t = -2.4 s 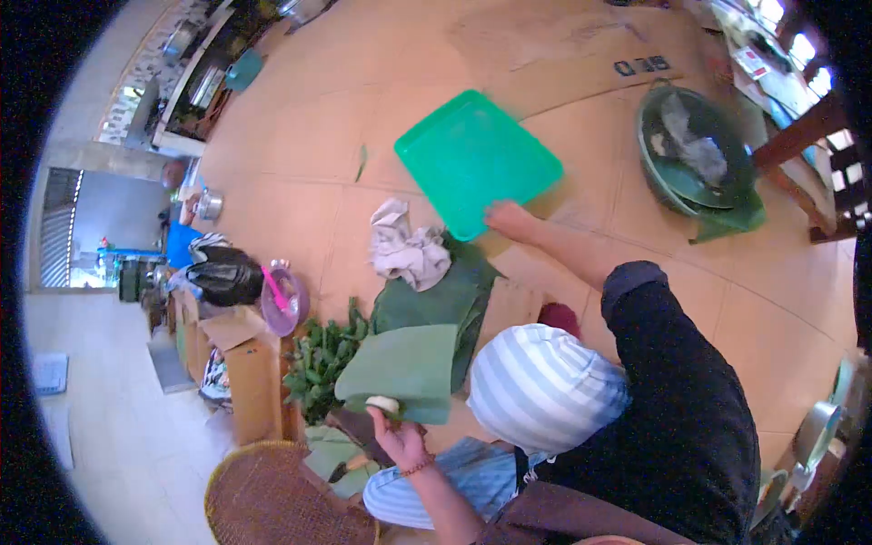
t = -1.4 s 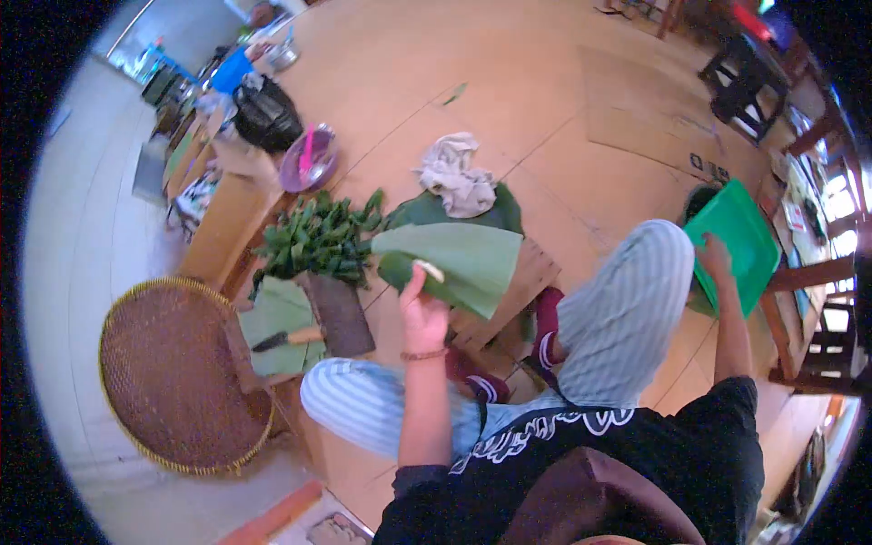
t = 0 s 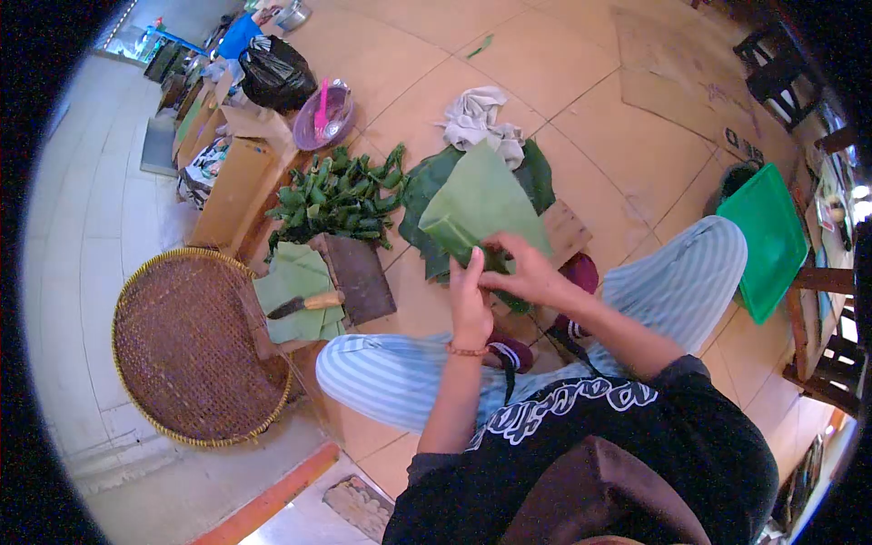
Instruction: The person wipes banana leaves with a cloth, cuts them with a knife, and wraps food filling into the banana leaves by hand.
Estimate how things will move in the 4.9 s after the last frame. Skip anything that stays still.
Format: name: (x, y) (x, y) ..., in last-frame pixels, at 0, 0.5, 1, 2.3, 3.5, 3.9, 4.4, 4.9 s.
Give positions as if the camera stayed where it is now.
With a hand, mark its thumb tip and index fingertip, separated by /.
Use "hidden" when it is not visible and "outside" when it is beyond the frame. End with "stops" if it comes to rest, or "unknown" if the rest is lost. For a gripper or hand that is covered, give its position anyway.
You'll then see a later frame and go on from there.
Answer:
banana leaf wrapper with filling: (482, 221) (479, 224) (449, 258) (431, 312) (522, 310) (547, 317) (593, 332) (602, 336)
left hand: (477, 254)/(474, 240) (477, 256)/(474, 243) (422, 273)/(461, 244) (458, 301)/(444, 285) (512, 292)/(511, 286) (538, 298)/(539, 285) (585, 311)/(587, 291) (606, 315)/(608, 302)
right hand: (486, 270)/(486, 245) (525, 243)/(535, 214) (493, 302)/(492, 287) (489, 348)/(485, 316) (524, 290)/(520, 289) (551, 292)/(552, 291) (619, 315)/(611, 302) (623, 313)/(620, 301)

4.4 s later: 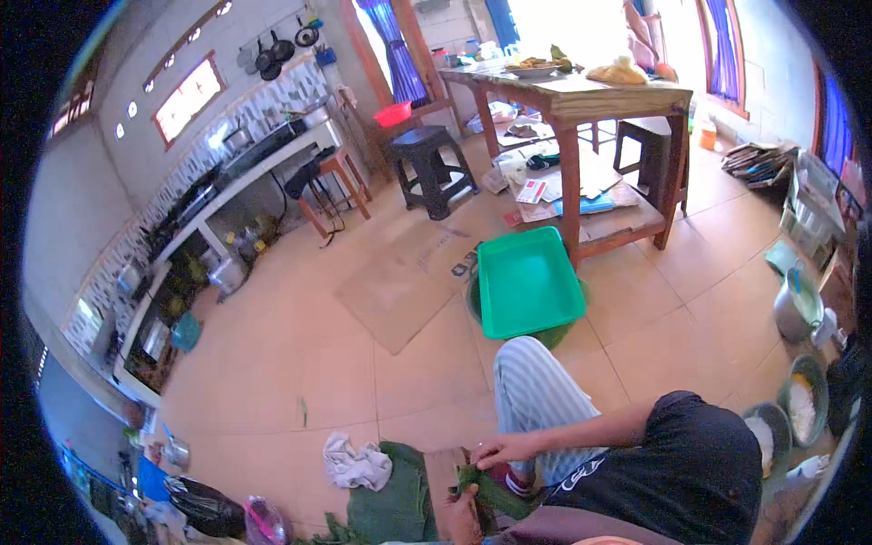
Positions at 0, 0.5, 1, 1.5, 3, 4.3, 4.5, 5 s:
banana leaf wrapper with filling: (490, 490) (488, 489) (485, 505) (486, 511) outside (489, 491) (488, 490) (485, 483)
left hand: (472, 490)/(463, 481) (474, 481)/(467, 475) (461, 503)/(447, 489) (456, 506)/(454, 497) outside (464, 479)/(468, 483) (463, 478)/(466, 481) (461, 470)/(449, 462)
right hand: (479, 471)/(475, 470) (473, 470)/(467, 468) (467, 499)/(450, 493) (454, 501)/(439, 492) (456, 509)/(458, 509) (469, 474)/(465, 472) (467, 474)/(464, 472) (471, 467)/(472, 466)

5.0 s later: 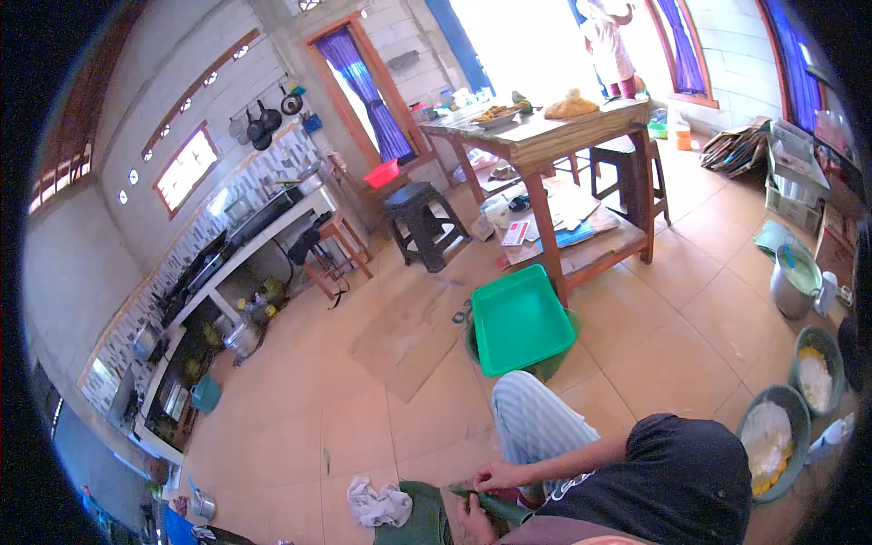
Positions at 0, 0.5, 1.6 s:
banana leaf wrapper with filling: (493, 505) (493, 512) outside
left hand: (471, 496)/(459, 490) (464, 494)/(462, 490) outside
right hand: (476, 491)/(478, 490) (474, 493)/(475, 494) (441, 542)/(443, 538)

